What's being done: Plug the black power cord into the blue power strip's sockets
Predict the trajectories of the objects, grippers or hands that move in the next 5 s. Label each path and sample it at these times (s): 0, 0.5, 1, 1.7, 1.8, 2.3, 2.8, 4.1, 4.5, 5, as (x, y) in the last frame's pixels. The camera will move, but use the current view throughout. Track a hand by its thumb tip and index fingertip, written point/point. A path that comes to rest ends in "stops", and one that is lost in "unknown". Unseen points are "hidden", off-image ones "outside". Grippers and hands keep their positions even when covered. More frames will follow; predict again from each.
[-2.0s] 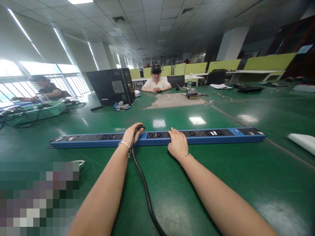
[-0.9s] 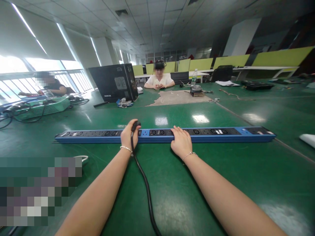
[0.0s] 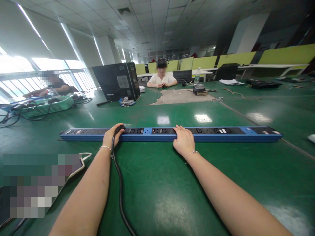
black power cord: (120, 176) (120, 177) (117, 176) (143, 179) (142, 179) (142, 179) (154, 176) (168, 172) (171, 174) (219, 177)
left hand: (123, 130)/(122, 125) (125, 132)/(125, 127) (112, 124)/(110, 120) (147, 131)/(148, 125) (147, 131)/(149, 126) (148, 132)/(149, 127) (164, 128)/(164, 123) (169, 135)/(169, 127) (168, 137)/(166, 128) (169, 137)/(166, 128)
right hand: (178, 138)/(173, 129) (177, 138)/(173, 129) (177, 138)/(173, 129) (177, 138)/(173, 128) (177, 138)/(173, 129) (182, 136)/(181, 127) (183, 135)/(181, 127) (173, 134)/(168, 125) (172, 132)/(168, 126) (211, 125)/(209, 120)

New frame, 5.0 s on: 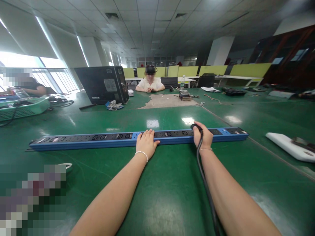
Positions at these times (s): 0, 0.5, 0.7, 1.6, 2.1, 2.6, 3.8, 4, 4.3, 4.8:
black power cord: (203, 176) (204, 178) (205, 178) (236, 179) (236, 179) (248, 176) (252, 178) (245, 179) (239, 182) (241, 182)
right hand: (194, 127)/(192, 123) (193, 132)/(191, 127) (193, 133)/(191, 128) (220, 129)/(219, 125) (218, 131)/(216, 127) (231, 126)/(230, 123) (233, 127)/(231, 123) (224, 126)/(223, 124) (219, 129)/(217, 126) (221, 127)/(219, 124)

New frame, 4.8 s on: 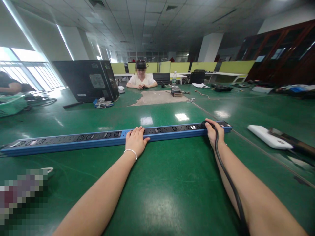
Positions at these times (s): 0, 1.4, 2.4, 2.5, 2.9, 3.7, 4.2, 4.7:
black power cord: (225, 172) (200, 177) (167, 181) (165, 180) (173, 180) (164, 181) (159, 180) (158, 178)
left hand: (148, 137)/(145, 129) (148, 138)/(144, 129) (146, 138)/(144, 130) (146, 138)/(144, 130) (148, 138)/(144, 130) (148, 138)/(145, 130) (147, 138)/(145, 129) (151, 134)/(153, 126)
right hand: (209, 122)/(207, 119) (184, 126)/(182, 122) (148, 128)/(147, 124) (148, 128)/(146, 124) (153, 126)/(153, 123) (150, 129)/(149, 126) (154, 135)/(150, 126) (155, 138)/(152, 127)

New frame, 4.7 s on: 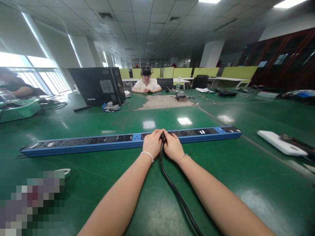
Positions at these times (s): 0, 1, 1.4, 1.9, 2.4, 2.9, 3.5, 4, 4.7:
black power cord: (170, 182) (162, 179) (141, 186) (140, 187) (134, 184) (109, 191) (108, 192) (110, 189) (133, 187)
left hand: (161, 138)/(163, 130) (147, 127)/(145, 122) (136, 134)/(135, 129) (138, 138)/(137, 133) (121, 132)/(118, 127) (109, 137)/(107, 132) (111, 140)/(109, 135) (111, 133)/(106, 128) (136, 136)/(135, 132)

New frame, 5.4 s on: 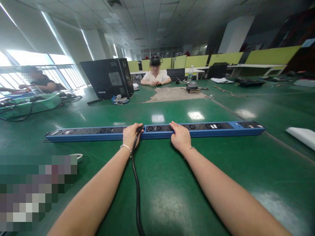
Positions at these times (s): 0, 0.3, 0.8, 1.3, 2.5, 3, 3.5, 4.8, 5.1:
black power cord: (136, 177) (135, 172) (162, 173) (163, 174) (167, 179) (169, 179) (170, 177) (218, 179) (216, 179)
left hand: (143, 130)/(142, 126) (142, 123)/(140, 118) (168, 126)/(167, 120) (167, 126)/(165, 121) (165, 129)/(168, 126) (162, 135)/(158, 125) stops
right hand: (174, 134)/(169, 124) (176, 133)/(172, 123) (177, 132)/(173, 123) (177, 133)/(172, 123) (170, 134)/(167, 120) (165, 129)/(163, 123) (166, 127)/(164, 122) (201, 125)/(199, 120) (201, 126)/(199, 121)

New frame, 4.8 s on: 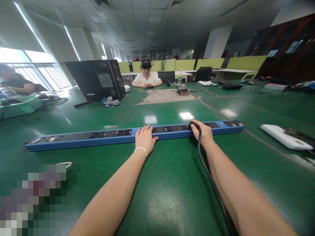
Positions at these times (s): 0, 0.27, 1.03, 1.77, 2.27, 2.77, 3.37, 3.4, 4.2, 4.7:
black power cord: (209, 174) (207, 175) (233, 170) (244, 170) (241, 171) (238, 173) (236, 173) (236, 173) (236, 172) (232, 172)
right hand: (192, 125)/(190, 121) (192, 127)/(190, 122) (218, 121)/(217, 118) (234, 120)/(235, 114) (225, 122)/(224, 118) (223, 123)/(222, 119) unknown

